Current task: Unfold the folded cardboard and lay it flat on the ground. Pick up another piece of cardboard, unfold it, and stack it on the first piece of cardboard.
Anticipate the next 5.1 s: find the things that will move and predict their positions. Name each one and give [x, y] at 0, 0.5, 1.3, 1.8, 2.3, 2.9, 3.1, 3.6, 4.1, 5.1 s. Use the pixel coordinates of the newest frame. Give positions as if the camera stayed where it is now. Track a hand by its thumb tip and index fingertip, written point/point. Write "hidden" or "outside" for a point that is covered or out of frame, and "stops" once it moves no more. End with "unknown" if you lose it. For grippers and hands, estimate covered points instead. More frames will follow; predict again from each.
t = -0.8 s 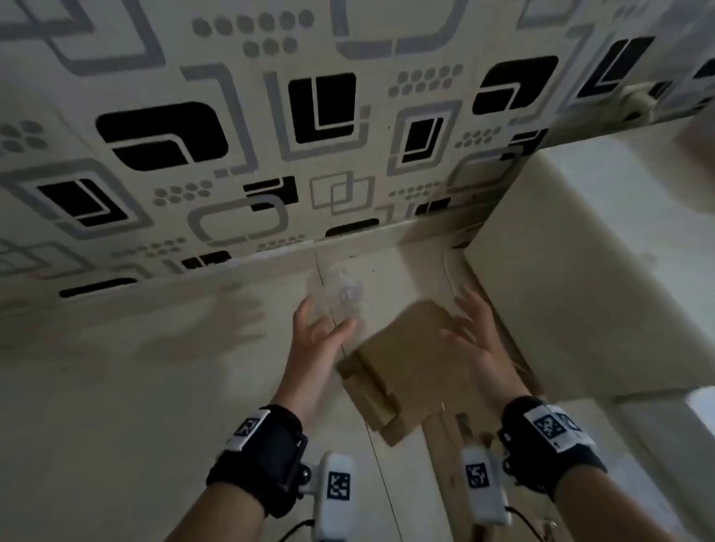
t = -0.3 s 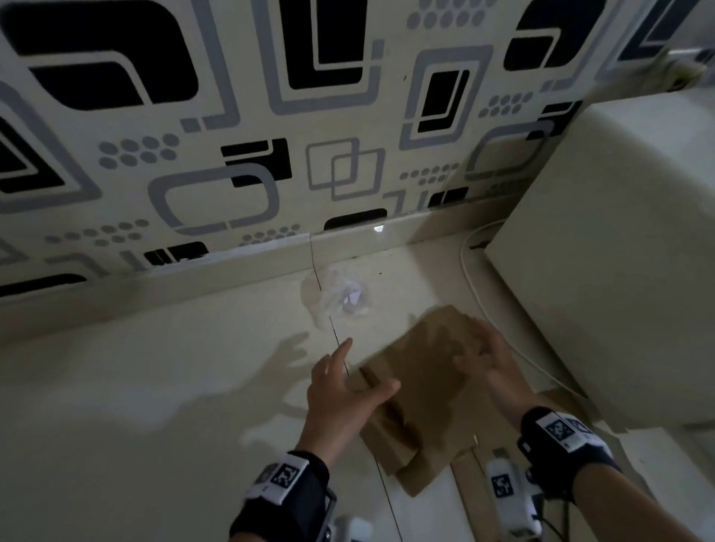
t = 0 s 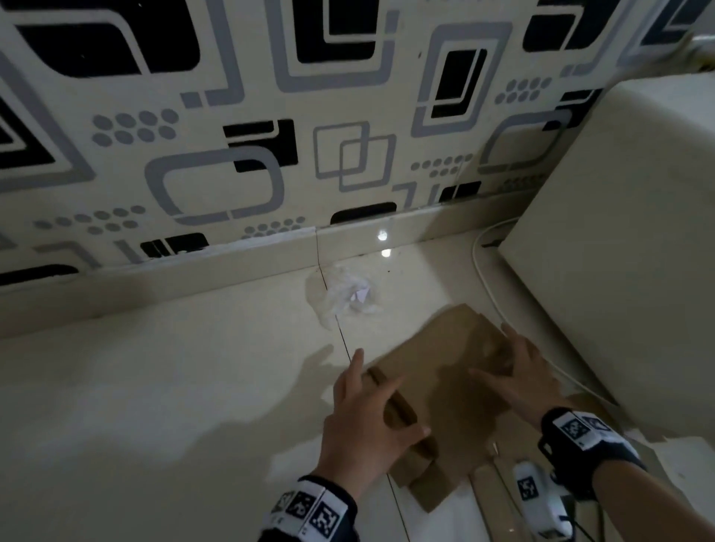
small plain brown cardboard: [439, 400] [408, 419] [207, 361] [190, 349] stops
cardboard with white shipping label: [497, 486] [497, 486] [497, 486] [497, 486] [497, 486] [544, 534] [539, 526] [488, 491] [405, 415] [302, 308]
left hand: [429, 427]/[405, 372] [358, 429]/[352, 414] [156, 425]/[152, 409] [209, 427]/[199, 390] [356, 406]/[345, 373] [496, 483]/[485, 431] [463, 457]/[464, 411] [422, 428]/[436, 427] [329, 367]/[333, 365] [220, 393]/[208, 356]
right hand: [468, 373]/[502, 325] [473, 379]/[473, 371] [277, 340]/[271, 329] [253, 366]/[259, 325] [402, 375]/[406, 342] [556, 455]/[558, 399] [525, 448]/[533, 393] [483, 405]/[492, 361] [497, 399]/[512, 368] [409, 346]/[408, 337]

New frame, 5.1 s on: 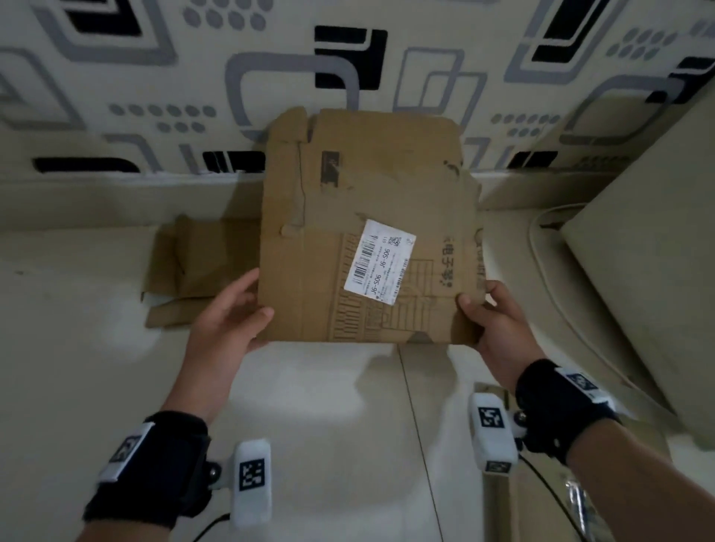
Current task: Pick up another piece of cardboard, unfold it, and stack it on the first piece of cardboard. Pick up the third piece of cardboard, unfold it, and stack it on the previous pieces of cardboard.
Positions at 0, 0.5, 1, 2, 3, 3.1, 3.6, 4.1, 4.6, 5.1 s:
cardboard with white shipping label: [371, 229] [243, 282] [241, 305] stops
flattened taped box with QR code: [553, 497] [553, 497] [553, 497] [555, 528] [508, 439] [505, 435] [486, 388] [392, 285] [227, 284] [226, 278]
left hand: [267, 308]/[259, 269] [150, 364]/[135, 324] [154, 384]/[139, 347] [388, 348]/[378, 306] [416, 432]/[399, 444] [391, 434]/[382, 445] [376, 408]/[372, 370] [282, 359]/[284, 322] [138, 355]/[147, 338] [141, 363]/[132, 340]
right hand: [461, 300]/[462, 291] [345, 333]/[342, 307] [349, 351]/[337, 313] [488, 390]/[478, 347] [533, 331]/[554, 328] [540, 325]/[553, 321] [577, 302]/[598, 300] [525, 268]/[518, 259] [352, 301]/[359, 276] [333, 295]/[345, 269]

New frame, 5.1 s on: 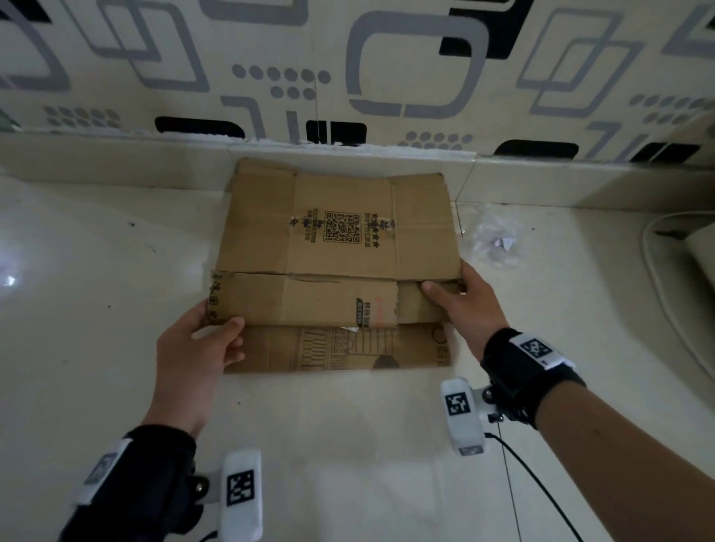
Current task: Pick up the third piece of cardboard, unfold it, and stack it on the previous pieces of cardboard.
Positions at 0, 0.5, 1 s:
left hand: [237, 320]/[229, 298] [220, 283]/[201, 271] [270, 238]/[253, 220]
right hand: [426, 280]/[438, 254] [469, 277]/[491, 257] [464, 247]/[480, 226]

